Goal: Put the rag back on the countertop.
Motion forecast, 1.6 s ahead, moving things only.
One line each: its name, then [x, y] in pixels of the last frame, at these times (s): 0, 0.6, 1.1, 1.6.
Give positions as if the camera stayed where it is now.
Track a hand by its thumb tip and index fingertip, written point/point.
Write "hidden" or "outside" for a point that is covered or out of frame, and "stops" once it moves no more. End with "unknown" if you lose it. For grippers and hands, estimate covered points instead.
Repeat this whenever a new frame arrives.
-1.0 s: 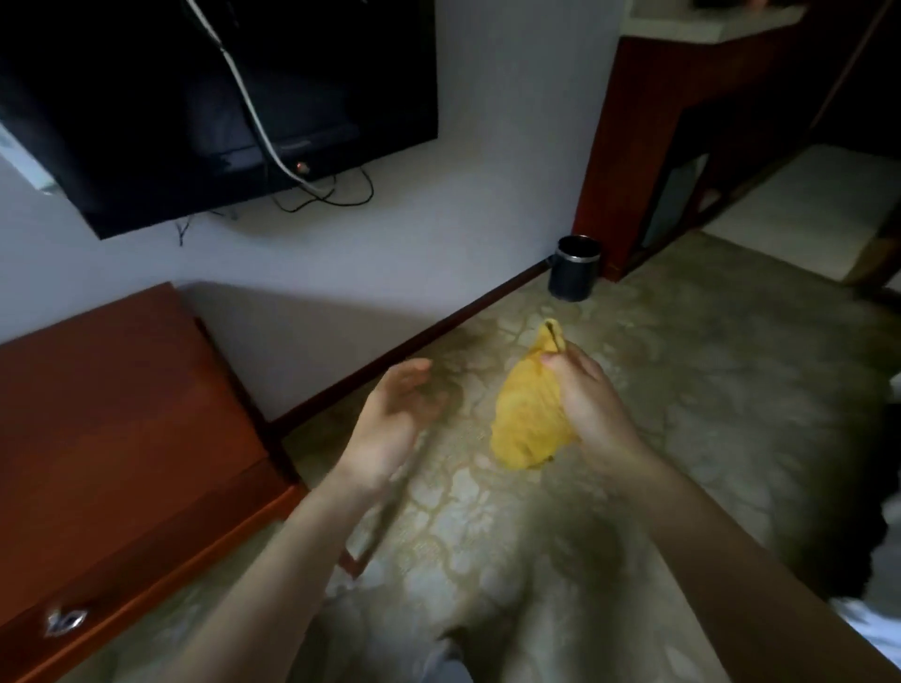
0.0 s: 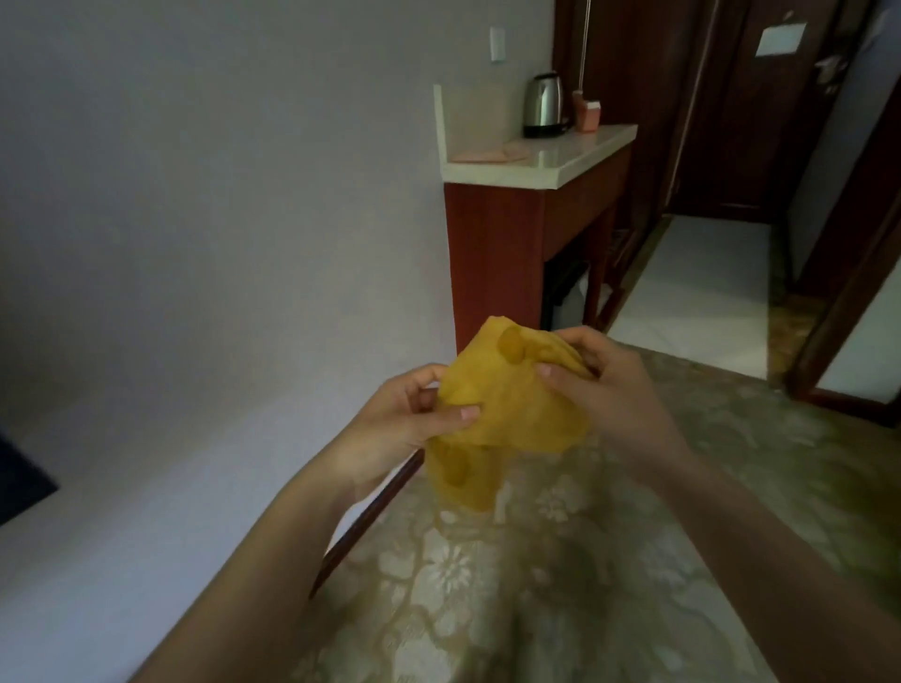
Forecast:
yellow rag: [504, 401] [503, 187] [536, 147] [540, 164]
left hand: [478, 414]/[479, 389] [483, 175]/[483, 170] [522, 140]/[520, 125] [532, 155]/[528, 149]
right hand: [534, 362]/[531, 346] [520, 165]/[518, 160] [545, 134]/[548, 125] [533, 151]/[528, 145]

